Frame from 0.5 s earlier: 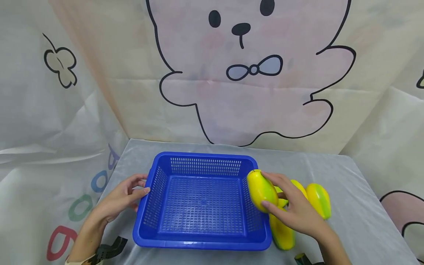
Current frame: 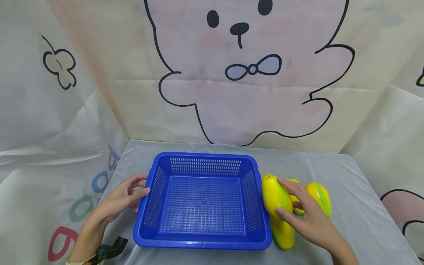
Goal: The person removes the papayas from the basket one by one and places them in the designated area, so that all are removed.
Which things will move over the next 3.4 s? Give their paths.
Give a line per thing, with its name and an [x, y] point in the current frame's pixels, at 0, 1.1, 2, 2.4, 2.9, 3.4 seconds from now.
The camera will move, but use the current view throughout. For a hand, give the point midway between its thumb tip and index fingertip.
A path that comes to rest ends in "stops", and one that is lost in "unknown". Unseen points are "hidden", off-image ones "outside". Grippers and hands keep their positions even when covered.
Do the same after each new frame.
yellow-green papaya: [277, 197] [303, 216] [312, 225] [310, 231] [310, 236] [309, 233]
right hand: [280, 195] [307, 210] [314, 218] [312, 223] [311, 230] [310, 227]

